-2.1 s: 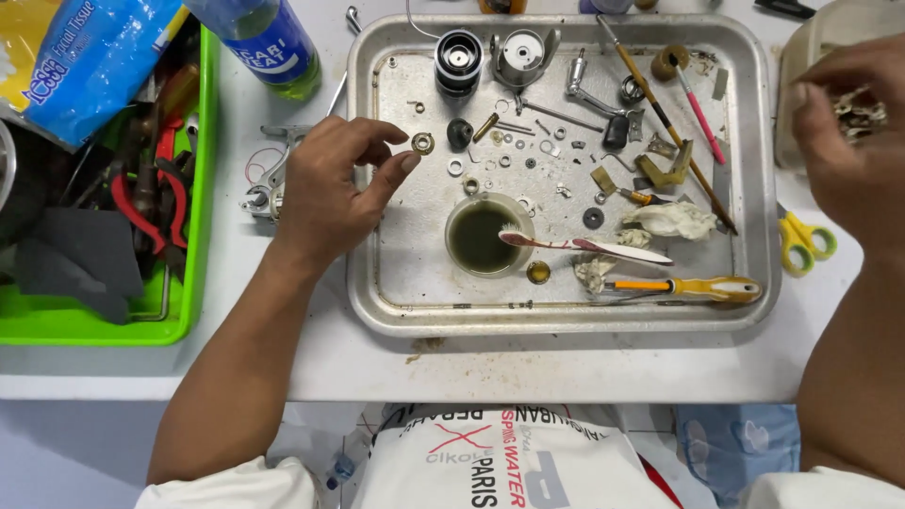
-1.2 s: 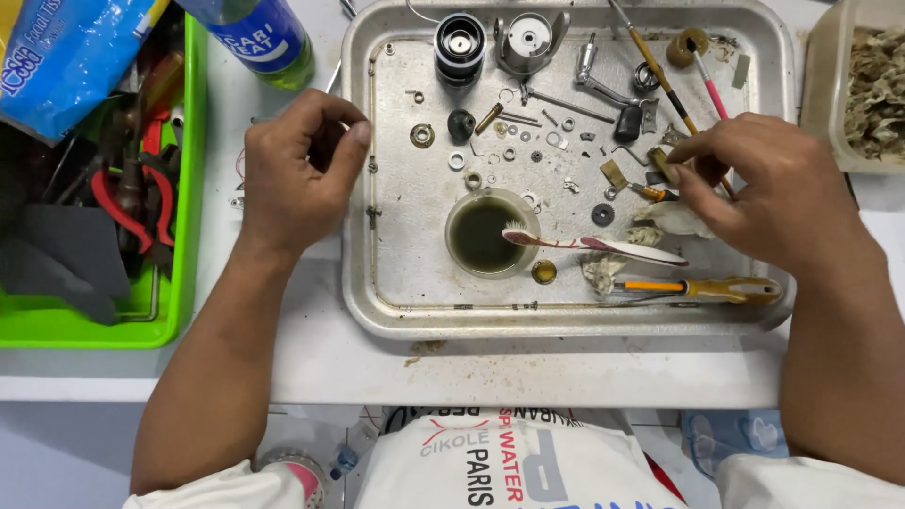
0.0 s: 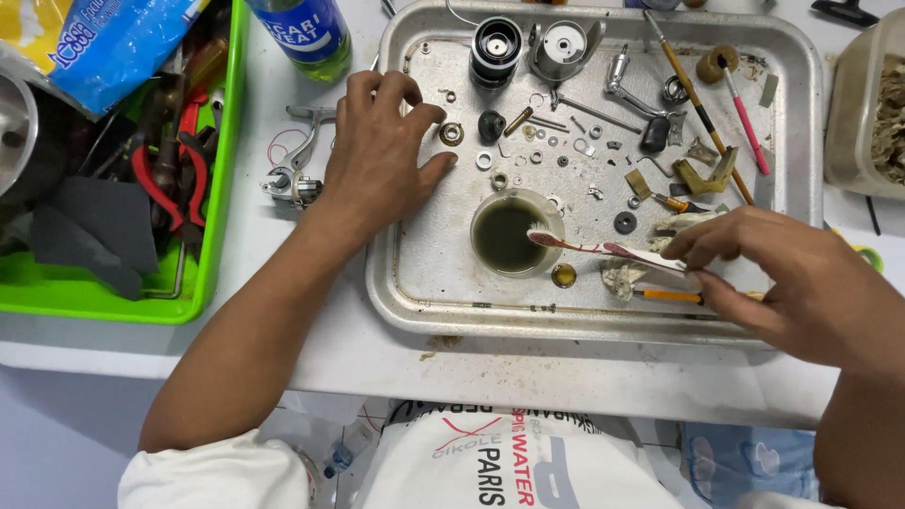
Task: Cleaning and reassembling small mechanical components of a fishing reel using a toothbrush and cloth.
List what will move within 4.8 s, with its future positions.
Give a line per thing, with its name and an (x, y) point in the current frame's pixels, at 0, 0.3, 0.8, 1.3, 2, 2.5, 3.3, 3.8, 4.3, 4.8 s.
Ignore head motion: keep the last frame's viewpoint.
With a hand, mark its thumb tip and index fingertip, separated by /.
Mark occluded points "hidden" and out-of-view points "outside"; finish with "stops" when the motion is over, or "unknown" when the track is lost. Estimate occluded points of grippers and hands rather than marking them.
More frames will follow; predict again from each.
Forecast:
metal tweezers: (662, 263) (637, 153) (478, 113) (466, 112) (463, 112) (415, 100) (452, 114) (430, 112) (440, 117) (411, 99)
left hand: (454, 159)/(434, 112) (463, 147)/(441, 116) (457, 149)/(433, 124) (456, 152)/(432, 128) (453, 149)/(432, 127) (389, 143)/(362, 79) (443, 163)/(423, 106) (431, 157)/(406, 94) (424, 162)/(395, 95) (418, 158)/(385, 98)
right hand: (696, 287)/(692, 269) (642, 186)/(640, 147) (481, 114)/(491, 101) (469, 104)/(477, 105) (473, 102)/(485, 105) (422, 80)/(435, 93) (453, 115)/(459, 118) (438, 94)/(451, 110) (447, 108)/(465, 117) (421, 86)/(437, 99)

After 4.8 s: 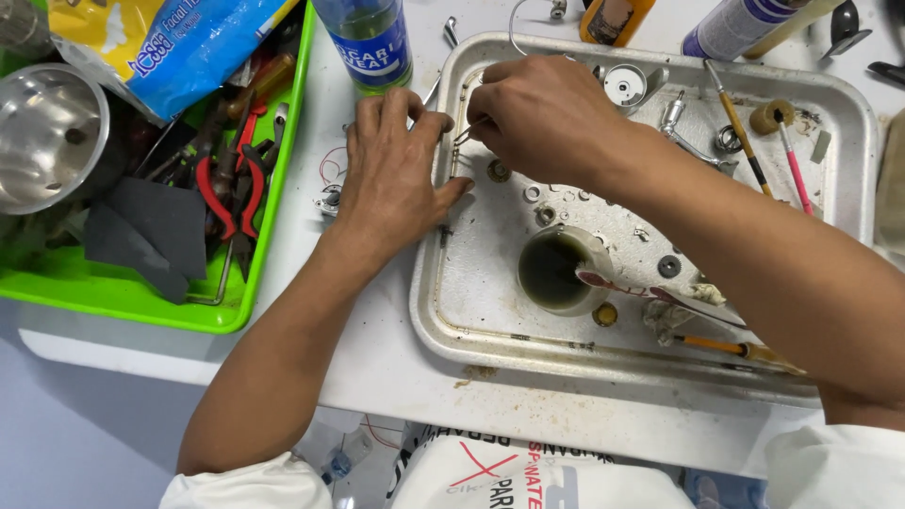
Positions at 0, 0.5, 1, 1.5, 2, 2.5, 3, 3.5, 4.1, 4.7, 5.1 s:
metal tweezers: (471, 131) (520, 154) (513, 165) (514, 168) (515, 174) (468, 140) (667, 158) (790, 235) (777, 256) (773, 255) (759, 253)
left hand: (466, 187)/(442, 126) (475, 186)/(487, 140) (489, 193)/(496, 162) (491, 194)/(498, 159) (485, 190)/(498, 159) (415, 136)/(432, 107) (506, 172)/(493, 142) (556, 175)/(551, 141) (540, 158)/(530, 135) (543, 154)/(536, 128) (543, 155)/(541, 124)
right hand: (480, 119)/(493, 131) (521, 157)/(516, 153) (518, 163)/(517, 159) (524, 171)/(520, 159) (516, 178)/(521, 169) (477, 128)/(492, 132) (658, 163)/(667, 146) (769, 236)/(772, 220) (749, 268)/(757, 241) (754, 265)/(761, 240) (763, 242)/(775, 215)

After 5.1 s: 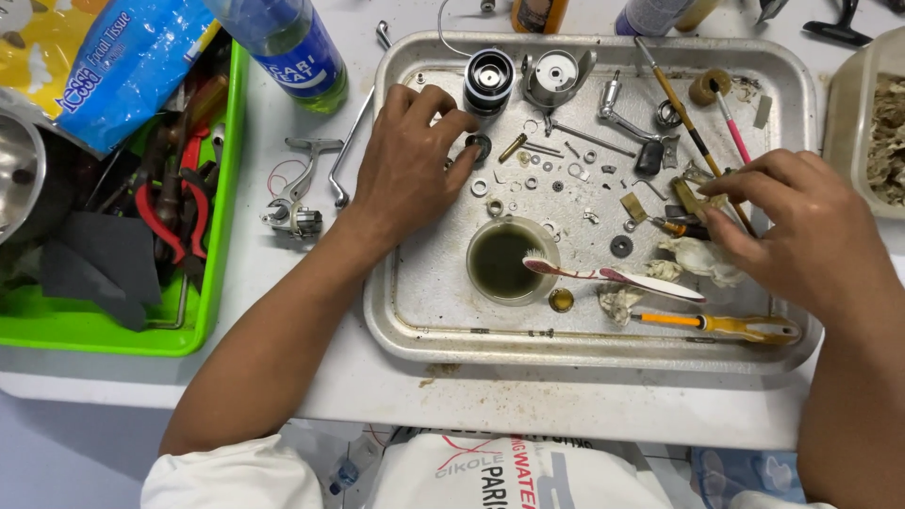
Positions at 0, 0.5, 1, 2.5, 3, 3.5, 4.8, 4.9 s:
small dark round reel part: (479, 146) (479, 146) (479, 146) (479, 146) (479, 146) (477, 152) (499, 246) (499, 245)
left hand: (481, 149)/(474, 119) (481, 147)/(474, 120) (480, 148)/(469, 119) (479, 147)/(470, 119) (471, 142)/(466, 118) (478, 156)/(466, 136) (503, 253)/(495, 223) (500, 254)/(493, 223)
right hand: (704, 214)/(712, 186) (620, 193)/(624, 162) (522, 189)/(536, 172) (636, 156)/(646, 138) (678, 159)/(691, 156) (673, 156)/(685, 148) (646, 217)/(654, 196) (627, 264)/(637, 234)

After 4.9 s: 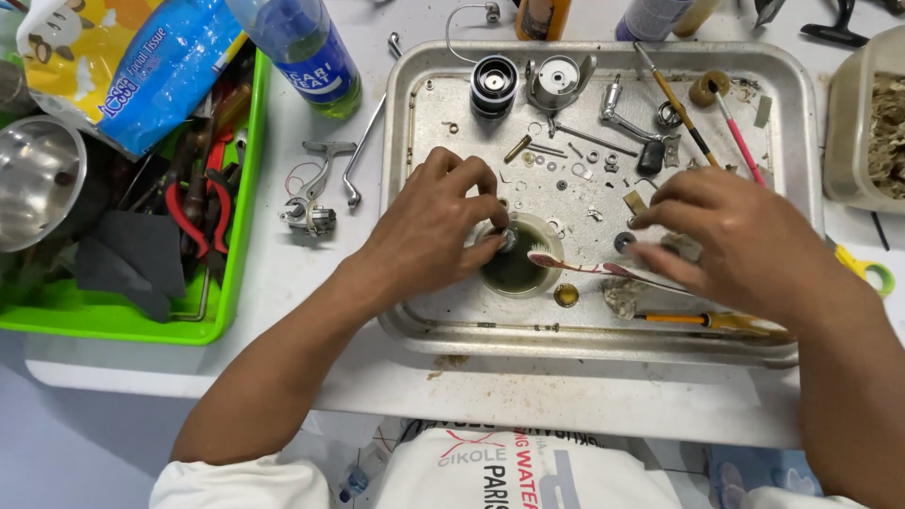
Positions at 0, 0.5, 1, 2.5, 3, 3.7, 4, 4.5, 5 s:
red and white toothbrush: (614, 269) (603, 248) (582, 261) (566, 274) (566, 273) (562, 274) stops
left hand: (507, 247)/(501, 217) (506, 250)/(496, 227) (506, 249)/(495, 223) (501, 242)/(483, 232) stops
right hand: (631, 255)/(641, 227) (616, 279)/(624, 258) (620, 281)/(612, 272) (588, 299)/(575, 272) (581, 298)/(574, 271) (573, 300)/(569, 267) (573, 301)/(578, 277) (579, 300)/(574, 272) (590, 301)/(574, 272)

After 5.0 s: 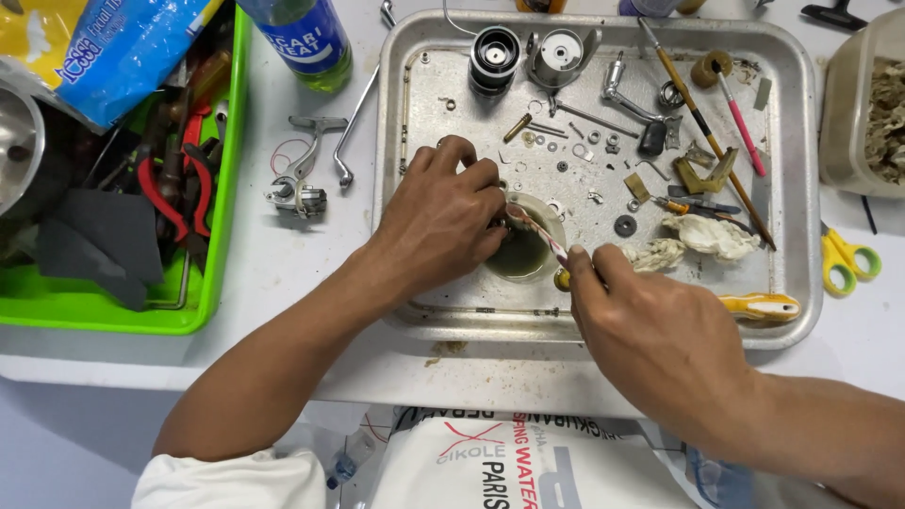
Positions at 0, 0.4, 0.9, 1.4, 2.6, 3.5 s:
right hand: (597, 282)/(581, 253) (599, 283)/(575, 245) (615, 285)/(599, 254) (584, 294)/(581, 262) (602, 286)/(568, 245) (594, 292)/(571, 257)

